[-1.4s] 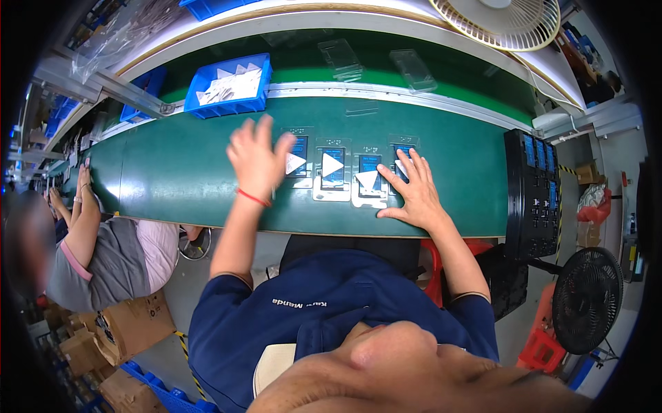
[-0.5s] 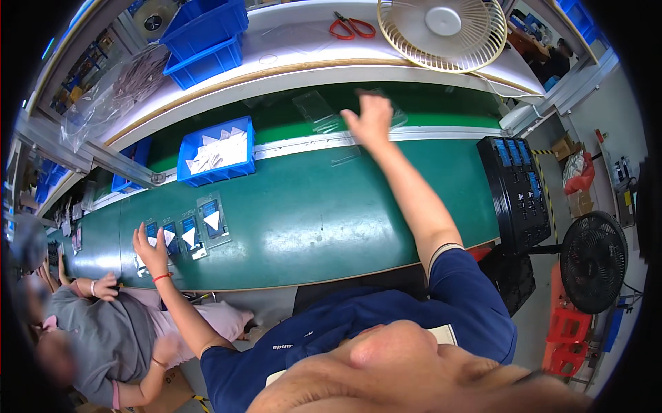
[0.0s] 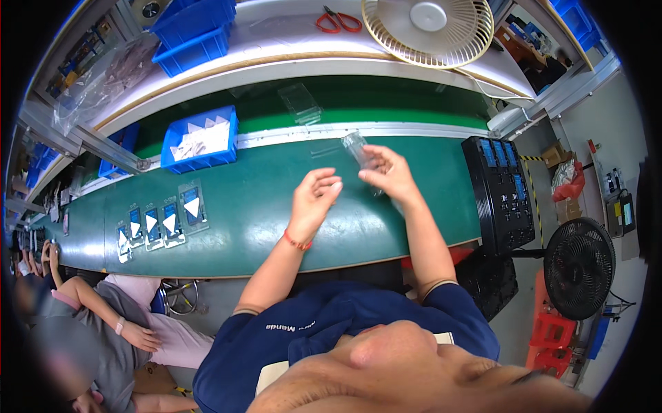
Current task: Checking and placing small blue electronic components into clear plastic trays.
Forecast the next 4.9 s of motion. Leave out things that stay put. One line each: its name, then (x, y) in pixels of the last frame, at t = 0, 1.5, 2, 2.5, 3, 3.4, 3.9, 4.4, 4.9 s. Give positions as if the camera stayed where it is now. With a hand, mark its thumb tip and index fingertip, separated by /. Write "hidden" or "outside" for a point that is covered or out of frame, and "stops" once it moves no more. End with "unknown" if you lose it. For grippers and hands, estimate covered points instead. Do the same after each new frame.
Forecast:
clear plastic tray: (328, 162) (300, 168) (332, 192) stops
clear plastic tray: (362, 157) (429, 185) stops
blue rectangular component: hidden hidden hidden hidden hidden hidden hidden (356, 205) (337, 195)
blue rectangular component: hidden hidden hidden hidden hidden hidden hidden (346, 209) (302, 218)
blue rectangular component: hidden hidden hidden hidden hidden hidden hidden (341, 209) (289, 214)
blue rectangular component: hidden hidden hidden hidden hidden hidden hidden (337, 209) (282, 216)
left hand: (338, 184)/(333, 172) (304, 185)/(305, 169) (340, 240)/(332, 213) (350, 238)/(340, 206) (344, 232)/(337, 210) (342, 230)/(334, 212) (343, 224)/(338, 214) (359, 226)/(364, 206) (311, 221)/(312, 208)
right hand: (361, 175)/(364, 151) (416, 186)/(432, 176) (517, 188)/(522, 189) (514, 159)/(522, 157) (501, 153)/(509, 147) (491, 147)/(500, 144) (486, 141)/(499, 135) (346, 210)/(348, 178) (339, 189)/(338, 172)

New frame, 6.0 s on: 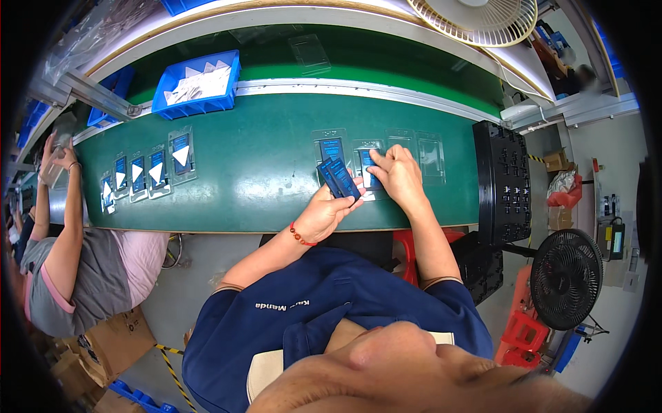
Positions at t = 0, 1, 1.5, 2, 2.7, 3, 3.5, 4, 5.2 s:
blue rectangular component: (369, 167) (301, 159) stops
blue rectangular component: (344, 180) (397, 162) (338, 159) stops
blue rectangular component: (331, 179) (373, 173) (437, 156) (419, 164) (373, 155) stops
white triangular piece: hidden hidden hidden hidden hidden hidden (185, 85) (249, 150) (258, 161)
white triangular piece: hidden hidden hidden hidden hidden hidden hidden (236, 156) (298, 168)
left hand: (353, 199)/(352, 173) (380, 193)/(382, 169) (395, 197)/(393, 158) (389, 206)/(398, 178) (202, 89)/(190, 84) (184, 84)/(183, 82) (182, 80)/(186, 76) (238, 154)/(238, 143) (308, 171)/(306, 146)
right hand: (373, 170)/(373, 151) (398, 164)/(401, 146) (435, 154)/(444, 136) (416, 172)/(420, 155) (355, 177)/(383, 138) (353, 176)/(382, 138) (343, 160)/(359, 131) (254, 148)/(256, 140) (331, 156)/(332, 155)

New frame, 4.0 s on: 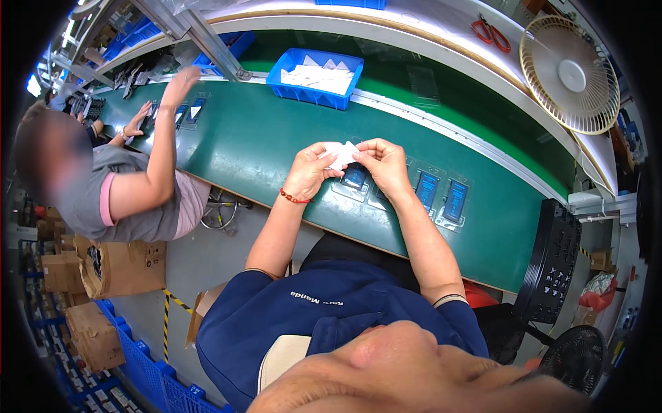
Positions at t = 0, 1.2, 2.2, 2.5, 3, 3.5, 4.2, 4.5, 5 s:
clear plastic tray: (354, 181) (354, 181) (354, 181) (315, 156) (207, 125) stops
clear plastic tray: (392, 183) (392, 183) (392, 183) (345, 168) (226, 129) stops
clear plastic tray: (425, 191) (425, 191) (425, 191) (381, 180) (250, 136) stops
clear plastic tray: (454, 202) (454, 202) (452, 203) (413, 185) (284, 140) stops
blue rectangular component: (355, 177) (355, 177) (355, 177) (317, 149) hidden hidden hidden hidden hidden
blue rectangular component: (393, 180) (393, 180) (393, 180) (346, 164) hidden hidden hidden hidden hidden
blue rectangular component: (426, 190) (426, 190) (426, 190) (381, 175) hidden hidden hidden hidden hidden
blue rectangular component: (455, 200) (455, 200) (454, 200) (412, 180) hidden hidden hidden hidden hidden
white triangular piece: (348, 154) (353, 167) (353, 167) (313, 153) hidden hidden hidden hidden hidden
white triangular piece: hidden (400, 195) (400, 195) (352, 172) hidden hidden hidden hidden hidden
white triangular piece: hidden (410, 186) (426, 195) (379, 178) hidden hidden hidden hidden hidden
white triangular piece: (333, 155) (386, 187) (455, 200) (407, 185) hidden hidden hidden hidden hidden
black molded tray: (551, 263) (551, 263) (551, 263) (551, 263) (551, 263) (557, 263) (499, 361) (487, 346) (485, 341)
left hand: (336, 153)/(338, 144) (394, 193)/(399, 170) (317, 79)/(314, 61) (337, 172)/(327, 145) (263, 167)/(260, 154) (175, 158)/(182, 156) (176, 173)/(183, 172) (191, 170)/(197, 169) (380, 273)/(378, 268)
right hand: (353, 154)/(357, 147) (418, 187)/(419, 187) (433, 218)/(454, 188) (374, 215)/(388, 172) (352, 169)/(365, 134) (534, 258)/(543, 254) (509, 331)/(509, 340) (496, 315)/(496, 322) (548, 303)/(554, 306)

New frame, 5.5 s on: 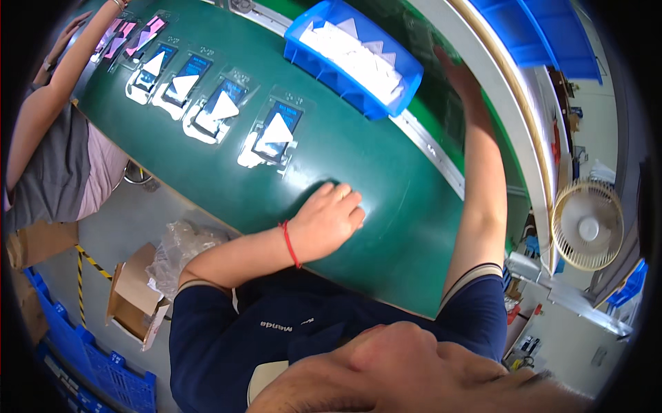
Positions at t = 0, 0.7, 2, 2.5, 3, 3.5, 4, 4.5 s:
clear plastic tray: hidden (444, 134) (430, 274) (433, 250) (438, 259) (452, 274) stops
clear plastic tray: hidden hidden (430, 274) (430, 250) (430, 246) (432, 252) (437, 249) (439, 262)
clear plastic tray: hidden hidden hidden hidden hidden (464, 135) (457, 137) (451, 140)
left hand: (353, 226)/(353, 217) (351, 220)/(350, 211) (384, 278)/(393, 271) (414, 256)/(419, 241) (417, 240)/(411, 241) (431, 147)/(445, 136) (430, 125)/(431, 123) (437, 152)/(434, 151)
right hand: (442, 61)/(469, 42) (443, 107)/(446, 83) (416, 303)/(448, 288) (445, 279)/(425, 263) (415, 269)/(442, 252) (391, 256)/(427, 245) (403, 254)/(426, 251) (412, 259)/(441, 254)

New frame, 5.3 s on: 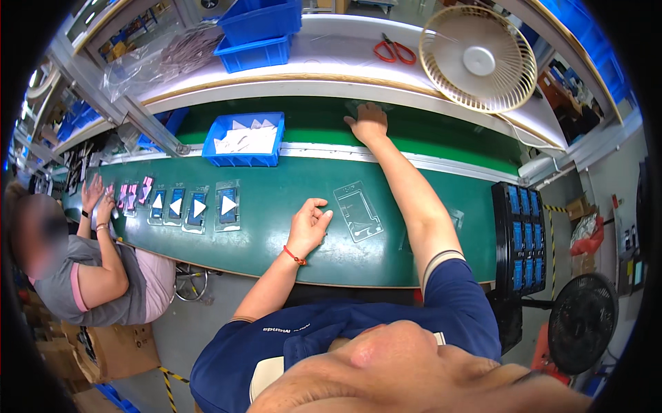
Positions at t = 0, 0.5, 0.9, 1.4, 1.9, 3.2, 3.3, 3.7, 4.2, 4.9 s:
clear plastic tray: (367, 107) (322, 169) (312, 201) (316, 198) (357, 230) stops
clear plastic tray: (367, 107) (319, 170) (307, 204) (292, 218) (330, 197) stops
left hand: (330, 212)/(325, 205) (312, 192)/(315, 182) (303, 212)/(296, 193) (270, 212)/(275, 213) (299, 200)/(297, 191) (295, 200)/(295, 197) (294, 200)/(295, 197) (294, 200)/(295, 198) (294, 202)/(296, 199) (340, 244)/(344, 225)
right hand: (350, 121)/(360, 110) (348, 171)/(343, 176) (308, 233)/(320, 183) (306, 211)/(322, 184) (508, 238)/(515, 235) (521, 266)/(530, 262) (528, 252)/(537, 248) (522, 232)/(533, 227) (512, 228)/(527, 222) (343, 226)/(338, 207)

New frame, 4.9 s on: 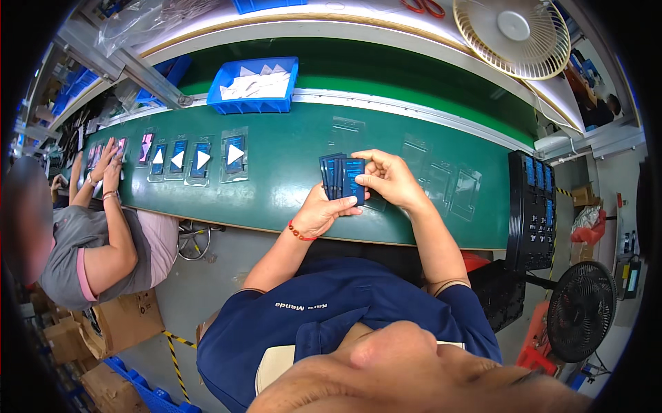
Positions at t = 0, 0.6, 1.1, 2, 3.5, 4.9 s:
blue rectangular component: (354, 181) (343, 147) stops
blue rectangular component: (340, 178) (309, 169) (335, 173) hidden (391, 176) (391, 176)
blue rectangular component: (334, 177) (297, 168) (313, 175) (385, 185) (429, 167) (429, 167)
blue rectangular component: (329, 177) (295, 168) (307, 175) (352, 190) (438, 187) (424, 186)
blue rectangular component: (324, 178) (288, 170) (298, 173) (342, 184) (410, 200) (452, 201)
left hand: (355, 197)/(359, 178) (315, 179)/(319, 164) (334, 189)/(329, 170) (368, 206)/(365, 184) (419, 218)/(422, 205) unknown
right hand: (358, 178)/(353, 158) (351, 148)/(352, 132) (349, 170)/(348, 141) (379, 193)/(382, 163) (436, 191)/(443, 177) (454, 206)/(456, 191)

